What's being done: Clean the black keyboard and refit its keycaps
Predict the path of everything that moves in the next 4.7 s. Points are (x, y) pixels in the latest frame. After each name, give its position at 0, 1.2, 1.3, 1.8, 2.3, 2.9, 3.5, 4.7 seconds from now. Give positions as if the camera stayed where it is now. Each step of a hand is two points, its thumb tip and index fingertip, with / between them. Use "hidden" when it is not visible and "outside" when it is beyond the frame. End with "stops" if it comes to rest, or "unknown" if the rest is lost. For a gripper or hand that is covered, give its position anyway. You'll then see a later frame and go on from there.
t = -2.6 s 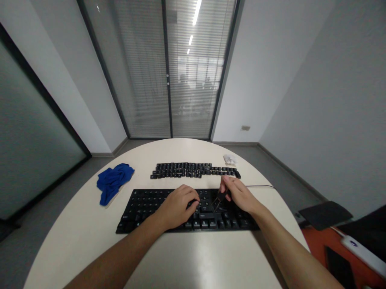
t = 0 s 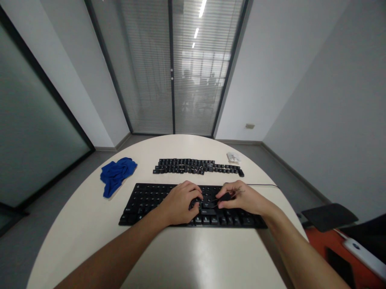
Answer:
wire keycap puller with black handle: (225, 197) (218, 196) (218, 197) (216, 196) (215, 195) (215, 192) (216, 192) (218, 188)
left hand: (197, 203)/(204, 201) (196, 204)/(203, 201) (197, 204)/(203, 201) (196, 203)/(202, 201) (197, 202)/(202, 201) (205, 208)/(204, 203) (206, 206)/(206, 205) (207, 201)/(210, 195)
right hand: (218, 207)/(217, 200) (209, 206)/(210, 199) (209, 206)/(209, 199) (208, 206)/(208, 200) (204, 204)/(207, 204) (207, 195)/(209, 202) (207, 194)/(211, 203) (211, 189)/(210, 193)

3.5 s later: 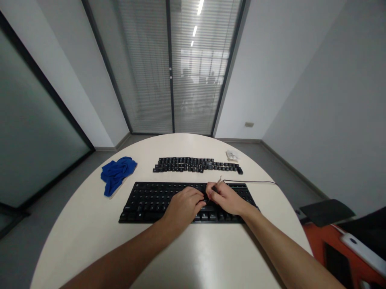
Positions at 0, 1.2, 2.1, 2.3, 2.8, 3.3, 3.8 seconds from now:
wire keycap puller with black handle: (215, 189) (217, 185) (219, 186) (219, 188) (223, 185) (223, 185) (224, 190)
large black keycap: hidden (207, 194) (204, 197) (203, 196) (199, 189) (202, 191) (205, 192)
left hand: (205, 202)/(205, 201) (206, 198)/(209, 192) (204, 194)/(209, 198) (204, 193)/(207, 196) (198, 189)/(202, 186) (201, 194)/(201, 189) (203, 194)/(204, 188)
right hand: (206, 190)/(210, 199) (210, 186)/(209, 190) (218, 187)/(214, 185) (217, 190)/(212, 188) (215, 192)/(216, 187) (213, 187)/(216, 187) (210, 194)/(204, 186)

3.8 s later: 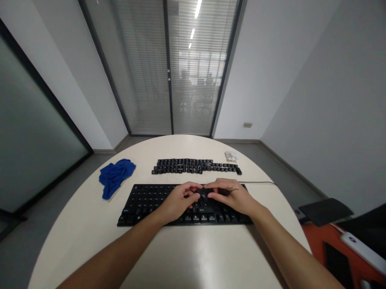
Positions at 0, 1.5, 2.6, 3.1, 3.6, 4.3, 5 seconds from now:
black keyboard: (189, 205) (189, 205) (189, 205) (189, 205) (189, 205) (176, 206) (175, 206)
wire keycap puller with black handle: (223, 191) (222, 177) (215, 171) (215, 172) (216, 169) (228, 178) (228, 186)
large black keycap: (204, 193) (206, 176) (206, 171) stops
left hand: (202, 196)/(203, 189) (197, 191)/(197, 188) (197, 194)/(201, 192) (197, 195)/(202, 193) (202, 202)/(206, 200) (199, 222)/(200, 207) (199, 222)/(198, 205)
right hand: (209, 196)/(203, 188) (214, 177)/(211, 174) (213, 173)/(213, 170) (212, 173)/(213, 171) (210, 169)/(214, 169) (221, 172)/(227, 182) (217, 188)/(223, 194)

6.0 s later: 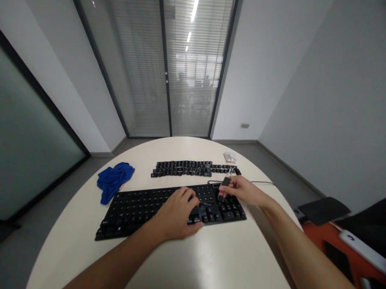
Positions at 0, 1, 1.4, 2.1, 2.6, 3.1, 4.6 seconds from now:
wire keycap puller with black handle: (226, 183) (211, 187) (210, 188) (210, 187) (210, 186) (210, 187) (230, 175)
small black keycap: (221, 198) (194, 195) (195, 194) (196, 198) hidden hidden hidden
left hand: (201, 224)/(198, 209) (194, 197)/(195, 193) (192, 196)/(194, 192) (194, 199)/(199, 196) (195, 201)/(199, 197) (196, 203)/(199, 201) (199, 208)/(199, 192)
right hand: (219, 189)/(220, 194) (200, 187)/(194, 190) (199, 188)/(193, 189) (199, 189)/(194, 188) (199, 188)/(195, 187) (199, 186)/(196, 186) (222, 174)/(219, 168)

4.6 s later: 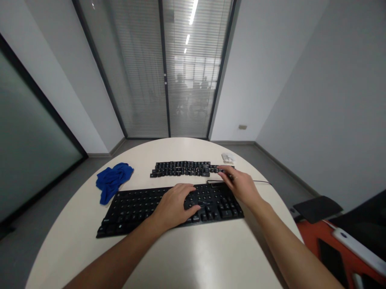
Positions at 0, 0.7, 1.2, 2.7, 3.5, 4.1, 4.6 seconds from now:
wire keycap puller with black handle: (228, 175) (235, 177) (231, 175) (235, 191) (233, 195) (232, 194) (218, 187)
small black keycap: hidden hidden hidden hidden hidden (226, 205) (206, 198)
left hand: (197, 207)/(197, 191) (197, 216)/(196, 210) (197, 215)/(197, 209) (190, 220)/(185, 205) (191, 221)/(185, 205) (191, 220)/(184, 205) (192, 213)/(186, 204)
right hand: (220, 174)/(217, 168) (230, 178)/(229, 175) (229, 178)/(228, 175) (222, 197)/(233, 201) (222, 205)/(224, 205) (227, 204)/(225, 206) (207, 191)/(206, 193)

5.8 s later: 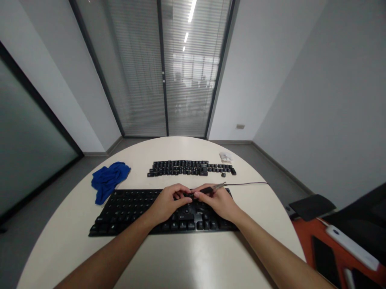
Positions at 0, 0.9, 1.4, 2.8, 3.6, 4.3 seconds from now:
wire keycap puller with black handle: (206, 190) (205, 188) (213, 186) (237, 176) stops
small black keycap: (188, 195) (191, 200) (203, 185) (229, 176) stops
left hand: (192, 199)/(192, 195) (191, 202)/(193, 199) (191, 199)/(191, 194) (192, 205)/(195, 200) (192, 205)/(195, 201) (195, 236)/(204, 207)
right hand: (195, 193)/(191, 191) (194, 192)/(193, 190) (205, 180)/(201, 187) (231, 176)/(232, 177) (228, 175)/(230, 176) (233, 165)/(224, 175)

